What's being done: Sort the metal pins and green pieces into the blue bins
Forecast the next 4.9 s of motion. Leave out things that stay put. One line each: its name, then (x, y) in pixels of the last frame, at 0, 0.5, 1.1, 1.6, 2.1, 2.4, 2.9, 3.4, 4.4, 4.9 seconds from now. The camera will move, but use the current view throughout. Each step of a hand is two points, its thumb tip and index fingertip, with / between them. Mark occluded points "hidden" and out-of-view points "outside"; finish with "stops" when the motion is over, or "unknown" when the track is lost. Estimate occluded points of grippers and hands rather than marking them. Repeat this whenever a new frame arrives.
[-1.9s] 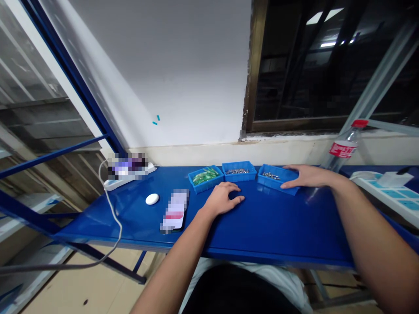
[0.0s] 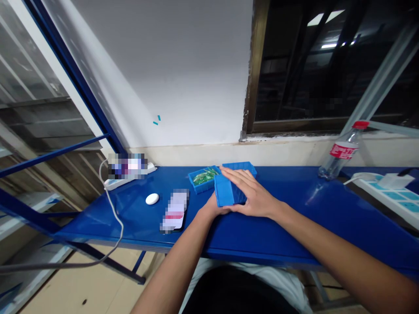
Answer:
blue plastic bin: (228, 190) (228, 194) (268, 169) (276, 173) (279, 175) stops
blue plastic bin: (240, 167) (240, 167) (240, 167) (240, 167) (240, 167) (240, 167) (240, 171) (259, 165) (269, 185) (250, 186)
bunch of long metal pins: (238, 172) (238, 172) (238, 172) (238, 172) (238, 172) (238, 172) (238, 172) (255, 165) (259, 193) (243, 203)
right hand: (227, 208)/(222, 172) (231, 213)/(219, 180) (268, 164)/(277, 136) unknown

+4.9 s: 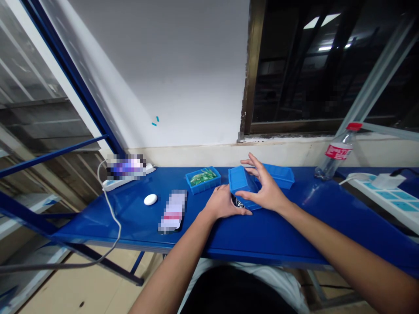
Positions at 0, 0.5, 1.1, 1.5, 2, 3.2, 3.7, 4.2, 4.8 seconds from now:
blue plastic bin: (244, 187) (240, 186) (250, 165) (244, 151) (235, 168) (234, 172) stops
left hand: (251, 215)/(243, 189) (251, 215)/(246, 193) (252, 216)/(244, 187) (252, 216)/(244, 187) (252, 217)/(244, 187) (223, 177)/(225, 177) (223, 178)/(225, 178) (224, 178)/(224, 180) (222, 177)/(218, 165)
right hand: (239, 195)/(251, 154) (237, 202)/(243, 158) (248, 172)/(246, 139) (247, 150)/(248, 135) (244, 174)/(246, 164) (254, 178)/(249, 175) (253, 178)/(250, 176) (253, 176)/(249, 175) (252, 177)/(249, 170)

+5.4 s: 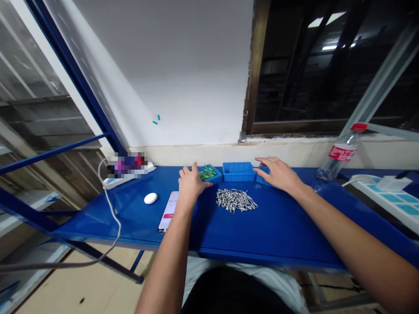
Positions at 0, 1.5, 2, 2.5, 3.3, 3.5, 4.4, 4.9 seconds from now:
blue plastic bin: (207, 175) (254, 182) (251, 161) (236, 159) (202, 172) (202, 172) (202, 176) (202, 177)
pile of green packets: (208, 173) (246, 196) (260, 197) stops
right hand: (256, 169)/(254, 160) (249, 187)/(244, 159) (252, 176)/(250, 137) (240, 173)/(253, 137) (261, 172)/(258, 166) (257, 174)/(252, 168) (256, 175)/(251, 174) (256, 174)/(251, 174)

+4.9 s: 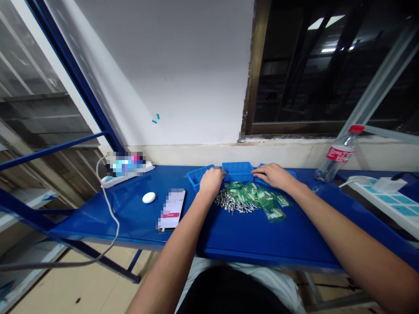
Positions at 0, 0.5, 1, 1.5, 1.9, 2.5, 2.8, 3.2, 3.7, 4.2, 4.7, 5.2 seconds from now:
small green packet: (275, 214) (275, 214) (275, 214) (275, 214) (275, 214) (275, 214) (273, 215) (269, 210) (272, 185) (240, 173) (237, 179) (237, 175)
left hand: (225, 176)/(226, 174) (225, 175)/(225, 174) (225, 175)/(225, 175) (226, 177)/(226, 175) (227, 176)/(230, 170) (229, 180)/(233, 174) (230, 181)/(235, 176) (232, 182)/(237, 178) (242, 187)/(244, 178) (244, 184)/(245, 182) (242, 183)/(240, 183) (239, 183)/(241, 179)
right hand: (255, 174)/(250, 174) (255, 175)/(250, 174) (255, 174)/(250, 174) (255, 175)/(250, 173) (262, 171)/(259, 169) (279, 227)/(281, 221) (281, 220)/(279, 220) (279, 217)/(278, 222) (282, 188)/(277, 186) (248, 173)/(250, 170) (243, 179)/(241, 177) (244, 174)/(245, 172)

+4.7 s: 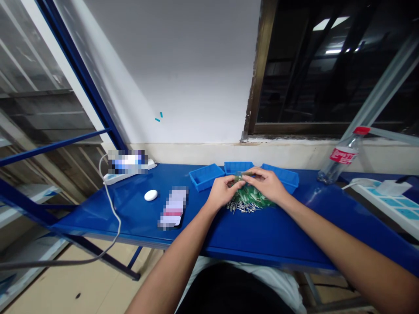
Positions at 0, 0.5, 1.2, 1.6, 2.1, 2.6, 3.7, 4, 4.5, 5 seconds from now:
small green packet: (240, 178) (240, 174) (241, 174) (235, 173) (238, 178) (240, 176) hidden hidden (203, 179) (203, 179)
left hand: (244, 183)/(243, 182) (242, 182)/(244, 179) (240, 180)/(235, 176) (241, 183)/(241, 171) (239, 182)/(237, 179) (245, 185)/(244, 177) (211, 173)/(214, 168) (212, 172)/(209, 181) (228, 177)/(230, 179) (230, 177)/(232, 181)
right hand: (246, 178)/(244, 176) (247, 173)/(248, 171) (245, 177)/(246, 175) (240, 185)/(237, 174) (242, 180)/(240, 175) (243, 183)/(243, 178) (246, 180)/(241, 176) (240, 191)/(234, 189) (226, 208)/(223, 209) (224, 210)/(223, 211)

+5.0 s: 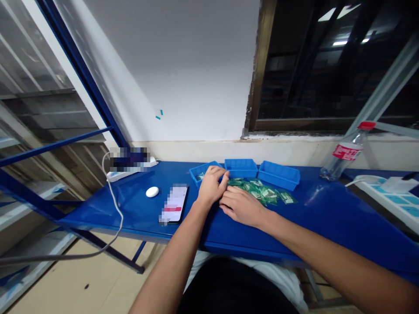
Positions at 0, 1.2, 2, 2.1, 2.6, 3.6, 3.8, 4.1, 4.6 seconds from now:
single metal pin: hidden (235, 178) (239, 178) (240, 179) (236, 177) (254, 167) hidden hidden hidden
left hand: (229, 174)/(232, 178) (236, 182)/(240, 175) (239, 181)/(240, 179) (239, 180)/(239, 177) (235, 179)/(235, 172) (236, 181)/(238, 180) (237, 183)/(237, 180) (239, 185)/(238, 181) (237, 182)/(237, 173)
right hand: (223, 207)/(222, 208) (240, 180)/(237, 178) (242, 180)/(239, 179) (241, 181)/(238, 179) (238, 179)/(239, 177) (254, 169)/(252, 169) (253, 170)/(251, 171) (242, 182)/(238, 179) (243, 177)/(241, 176)

